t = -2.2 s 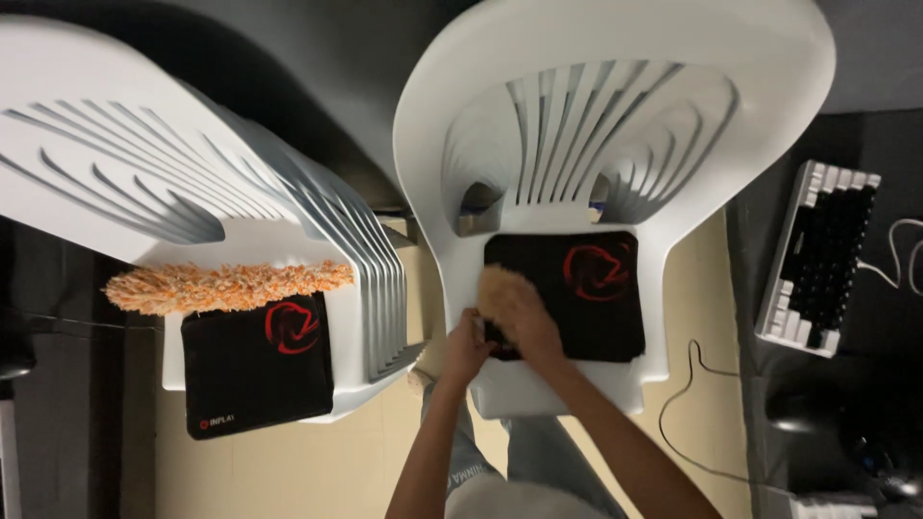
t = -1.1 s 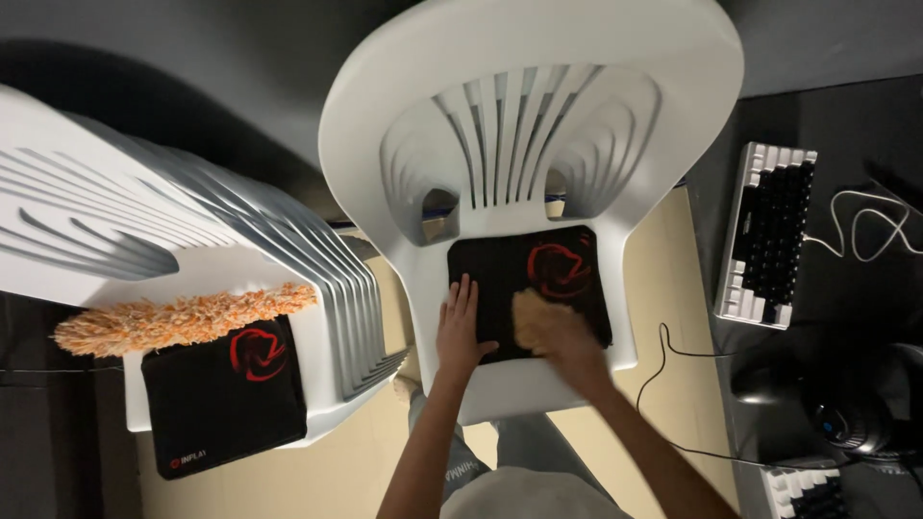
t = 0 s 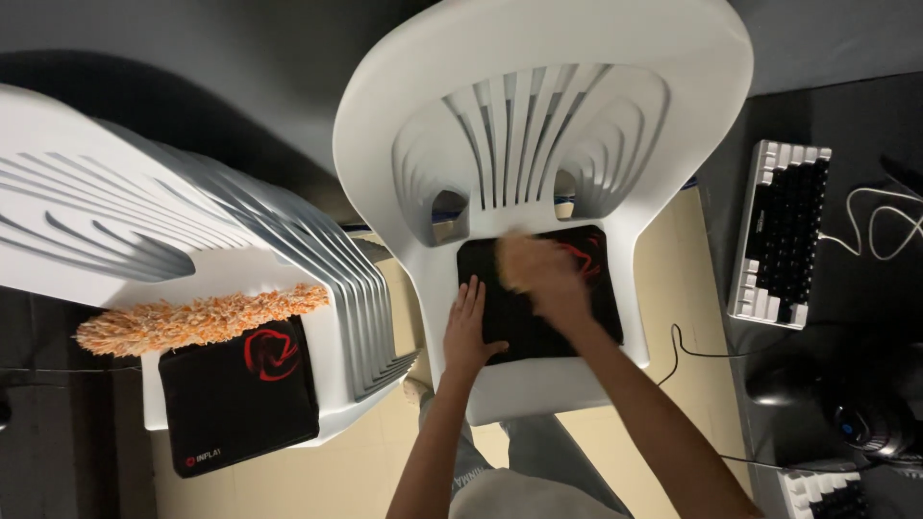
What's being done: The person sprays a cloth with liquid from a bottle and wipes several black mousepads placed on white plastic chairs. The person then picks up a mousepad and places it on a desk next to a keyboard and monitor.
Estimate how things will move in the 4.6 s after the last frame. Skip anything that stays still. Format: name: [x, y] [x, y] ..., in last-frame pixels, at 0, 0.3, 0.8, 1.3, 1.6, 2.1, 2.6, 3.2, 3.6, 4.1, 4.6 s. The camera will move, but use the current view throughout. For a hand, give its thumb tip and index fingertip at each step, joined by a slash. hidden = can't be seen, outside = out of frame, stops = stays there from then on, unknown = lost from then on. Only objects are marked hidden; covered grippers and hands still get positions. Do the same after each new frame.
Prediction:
tan cloth: [519, 259] [556, 248] [540, 310] [594, 301] [582, 331] [426, 396] [321, 401] [333, 400] [483, 349] [491, 333] [475, 282]
black mousepad with red logo: [538, 294] [538, 294] [538, 294] [538, 294] [540, 302] [352, 359] [241, 395] stops
left hand: [504, 348]/[480, 283] [482, 332]/[460, 297] [476, 329]/[463, 307] [484, 334]/[463, 316] [489, 336]/[483, 320] [276, 417]/[302, 370] [180, 448]/[167, 431] [240, 421]/[240, 407] [445, 395]/[448, 366] [477, 344]/[473, 316] [474, 349]/[466, 320]
right hand: [534, 290]/[521, 257] [544, 262]/[553, 234] [554, 341]/[550, 313] [591, 327]/[596, 297] [593, 319]/[587, 312] [398, 360]/[388, 375] [302, 380]/[313, 361] [342, 374]/[327, 369] [475, 372]/[499, 332] [501, 363]/[498, 329] [501, 290]/[491, 257]

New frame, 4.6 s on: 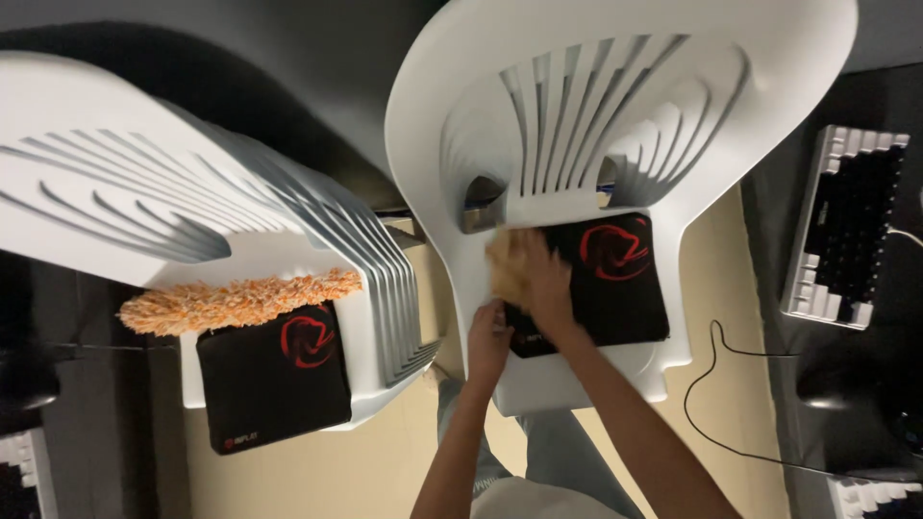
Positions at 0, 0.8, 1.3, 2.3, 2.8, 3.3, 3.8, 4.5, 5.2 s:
tan cloth: [511, 262] [588, 245] [539, 293] [632, 284] [598, 336] [411, 370] [349, 371] [412, 348] [515, 284]
black mousepad with red logo: [584, 284] [584, 284] [584, 284] [584, 284] [541, 305] [335, 361] [283, 372] [269, 377] [269, 377]
left hand: [509, 331]/[501, 301] [511, 310]/[500, 306] [505, 308]/[504, 304] [513, 310]/[505, 310] [494, 334]/[506, 320] [266, 413]/[283, 385] [229, 420]/[213, 412] [307, 387]/[303, 378] [501, 323]/[495, 306]
right hand: [537, 272]/[528, 237] [579, 262]/[572, 237] [560, 307]/[560, 279] [647, 316]/[656, 286] [633, 310]/[609, 309] [400, 366]/[390, 358] [353, 354]/[354, 336] [423, 329]/[408, 340] [535, 308]/[522, 267]

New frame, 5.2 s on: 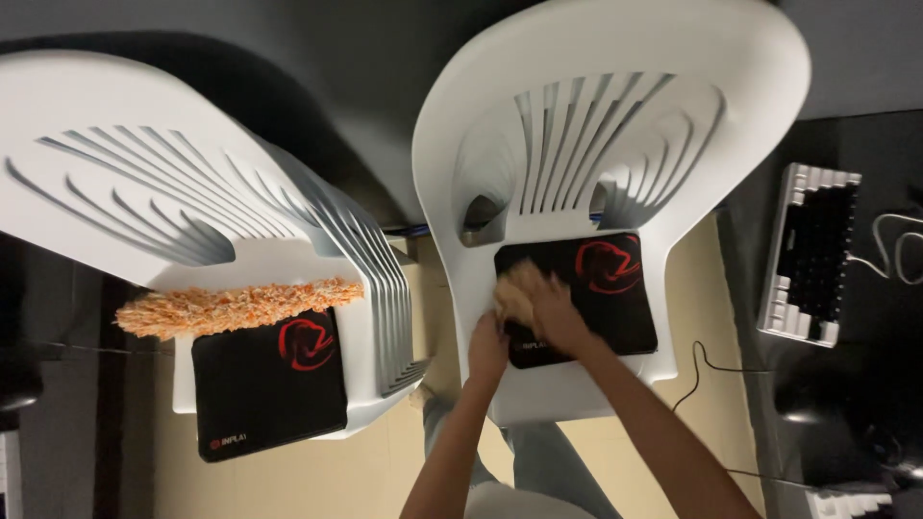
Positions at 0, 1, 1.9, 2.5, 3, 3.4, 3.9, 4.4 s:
tan cloth: [516, 293] [612, 242] [524, 292] [631, 289] [574, 363] [433, 373] [338, 392] [363, 383]
black mousepad with red logo: [577, 298] [577, 298] [577, 298] [577, 298] [521, 323] [363, 358] [268, 379] [262, 386]
left hand: [501, 331]/[496, 314] [506, 325]/[501, 303] [509, 325]/[501, 315] [513, 322]/[506, 318] [480, 363]/[492, 336] [287, 414]/[301, 368] [210, 432]/[200, 416] [245, 414]/[235, 407]
right hand: [534, 317]/[523, 277] [602, 280]/[616, 249] [542, 311]/[545, 293] [637, 316]/[645, 296] [594, 327]/[567, 334] [428, 338]/[412, 356] [328, 364]/[344, 336] [360, 363]/[364, 346]

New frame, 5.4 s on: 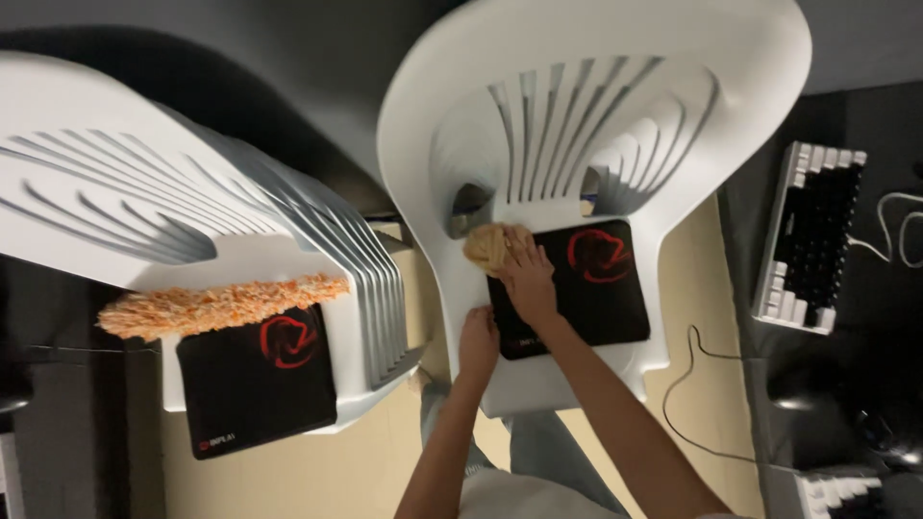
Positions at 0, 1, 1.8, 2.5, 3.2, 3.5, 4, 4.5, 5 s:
tan cloth: [493, 248] [551, 255] [608, 308] [598, 288] [471, 364] [361, 372] [319, 377] [373, 363] [515, 334]
black mousepad with red logo: [570, 288] [570, 288] [570, 288] [570, 288] [399, 363] [274, 383] [254, 377] stops
left hand: [490, 319]/[491, 308] [500, 316]/[489, 310] [501, 313]/[490, 310] [499, 313]/[492, 309] [352, 400]/[362, 378] [195, 443]/[199, 413] [201, 421]/[199, 413] [276, 385]/[272, 375] [491, 336]/[490, 319]
right hand: [505, 271]/[505, 247] [552, 280]/[553, 274] [614, 335]/[623, 309] [613, 319]/[614, 295] [466, 338]/[455, 330] [365, 375]/[351, 332] [317, 354]/[316, 348] [389, 334]/[370, 350] [523, 360]/[520, 344]

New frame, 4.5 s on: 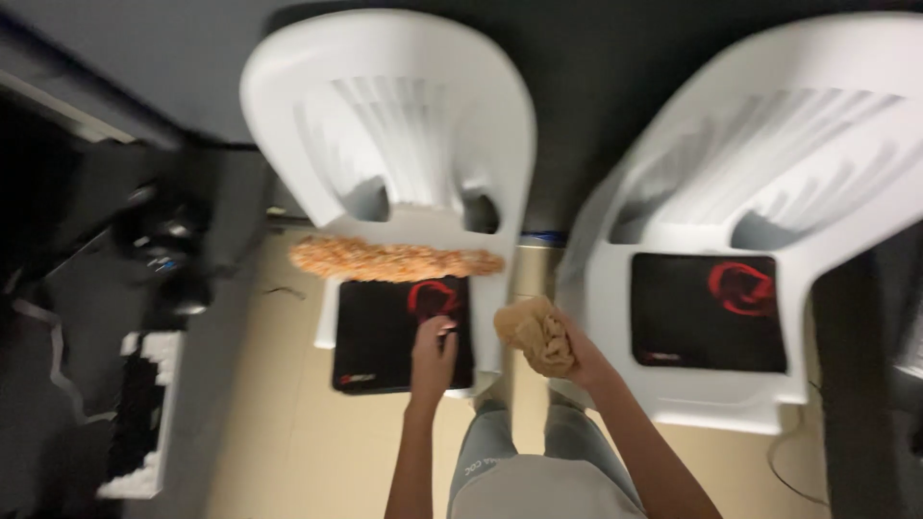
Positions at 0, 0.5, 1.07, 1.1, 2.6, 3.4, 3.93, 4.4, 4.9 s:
tan cloth: [535, 333] [647, 344] [638, 295] [639, 310] [751, 280] [722, 333] [762, 341] [676, 372] [522, 342]
black mousepad with red logo: [707, 311] [707, 311] [707, 311] [707, 311] [707, 311] [707, 311] [707, 311] [646, 313] [457, 314]
left hand: [449, 333]/[446, 324] [628, 341]/[627, 324] [634, 343]/[629, 323] [636, 342]/[629, 322] [639, 339]/[631, 291] [640, 340]/[635, 317] [639, 334]/[630, 328] [635, 328]/[642, 313] [401, 341]/[399, 317]
right hand: [558, 309]/[532, 322] [653, 370]/[652, 355] [654, 326]/[644, 301] [656, 343]/[640, 320] [756, 301]/[766, 265] [730, 353]/[729, 338] [758, 360]/[770, 335] [716, 348]/[703, 358] [523, 315]/[520, 317]

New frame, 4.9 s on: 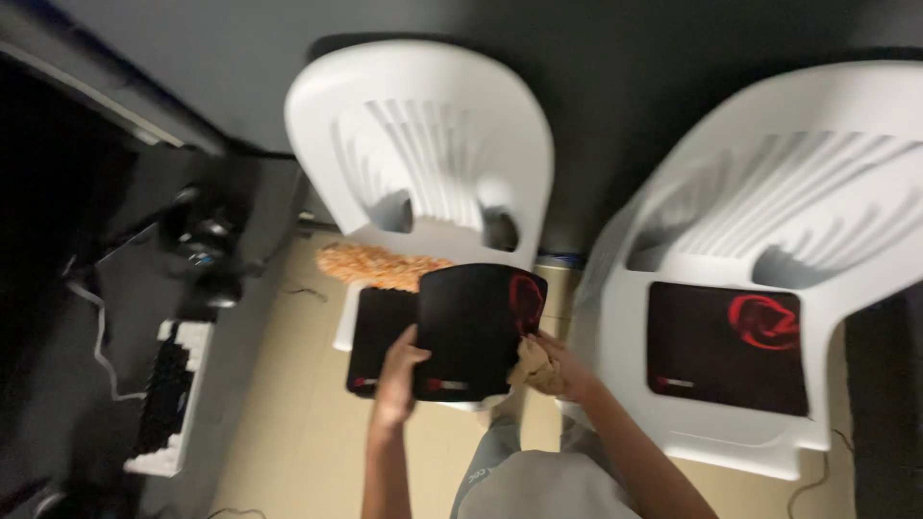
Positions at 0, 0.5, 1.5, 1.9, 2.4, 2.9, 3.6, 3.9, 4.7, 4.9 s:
tan cloth: [538, 365] [467, 370] [685, 366] [666, 286] [677, 328] [765, 316] [786, 335] [786, 354] [783, 376] [776, 372]
black mousepad with red logo: [476, 332] [418, 343] stops
left hand: [419, 354]/[419, 330] [354, 375]/[352, 368] [648, 375]/[647, 355] [646, 368]/[645, 347] [660, 362]/[651, 333] [662, 375]/[650, 336] [665, 375]/[656, 339] [666, 374]/[657, 346] [649, 357]/[636, 341] [646, 351]/[635, 341]
right hand: [541, 337]/[538, 339] [471, 349]/[476, 338] [699, 378]/[708, 357] [668, 310]/[670, 277] [671, 351]/[673, 319] [750, 335]/[776, 313] [786, 358]/[793, 327] [785, 378]/[794, 343] [776, 397]/[787, 364] [775, 398]/[786, 364]

